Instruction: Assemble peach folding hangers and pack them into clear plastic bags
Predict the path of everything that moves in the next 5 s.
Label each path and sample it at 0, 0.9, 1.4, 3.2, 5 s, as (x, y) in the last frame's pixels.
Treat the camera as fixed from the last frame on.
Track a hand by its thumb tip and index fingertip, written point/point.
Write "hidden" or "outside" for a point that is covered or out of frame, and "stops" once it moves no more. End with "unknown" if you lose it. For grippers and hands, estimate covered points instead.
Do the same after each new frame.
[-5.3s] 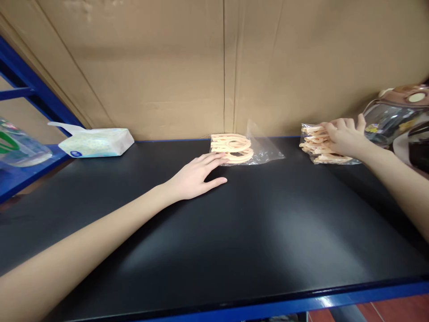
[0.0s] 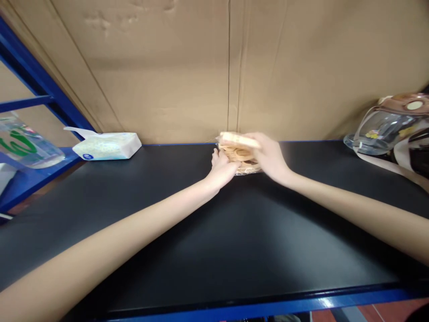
clear bag of peach folding hangers: (240, 146) (262, 111) (233, 144) (239, 145) (239, 145)
right hand: (255, 147)/(242, 138) (276, 122)/(267, 112) (242, 157)/(233, 140) unknown

